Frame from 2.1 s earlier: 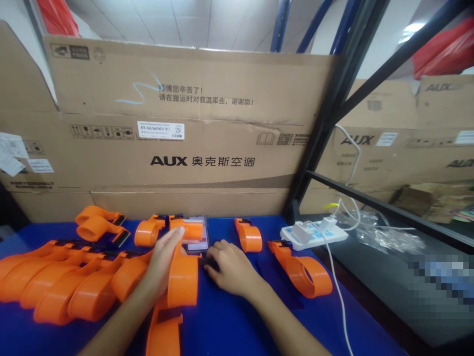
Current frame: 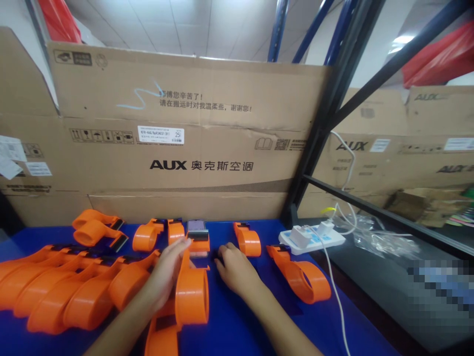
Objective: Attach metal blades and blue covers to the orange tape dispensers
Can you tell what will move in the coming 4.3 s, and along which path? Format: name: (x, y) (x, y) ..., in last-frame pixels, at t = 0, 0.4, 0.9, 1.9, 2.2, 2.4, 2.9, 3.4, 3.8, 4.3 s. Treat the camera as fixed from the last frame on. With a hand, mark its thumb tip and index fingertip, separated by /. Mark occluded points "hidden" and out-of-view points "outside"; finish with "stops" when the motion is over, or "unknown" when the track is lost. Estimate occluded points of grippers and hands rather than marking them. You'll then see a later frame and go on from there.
orange tape dispenser: (191, 284) (189, 285) (190, 292) (191, 289) (193, 289) (193, 290) (193, 292) (193, 292) (196, 293) (197, 306)
metal blade: (197, 236) (196, 236) (195, 241) (194, 239) (195, 240) (195, 241) (197, 242) (197, 242) (196, 242) (202, 245)
translucent blue cover: hidden hidden (216, 261) (217, 248) (206, 260) (201, 264) (202, 266) (201, 265) (203, 260) (211, 253)
right hand: (219, 258)/(218, 256) (221, 261)/(216, 246) (216, 265)/(215, 255) (215, 246)/(214, 238) (210, 251)/(217, 257) (209, 253)/(218, 263) (210, 254)/(218, 264) (209, 254)/(215, 262) (208, 257)/(215, 262) (217, 240)/(207, 233)

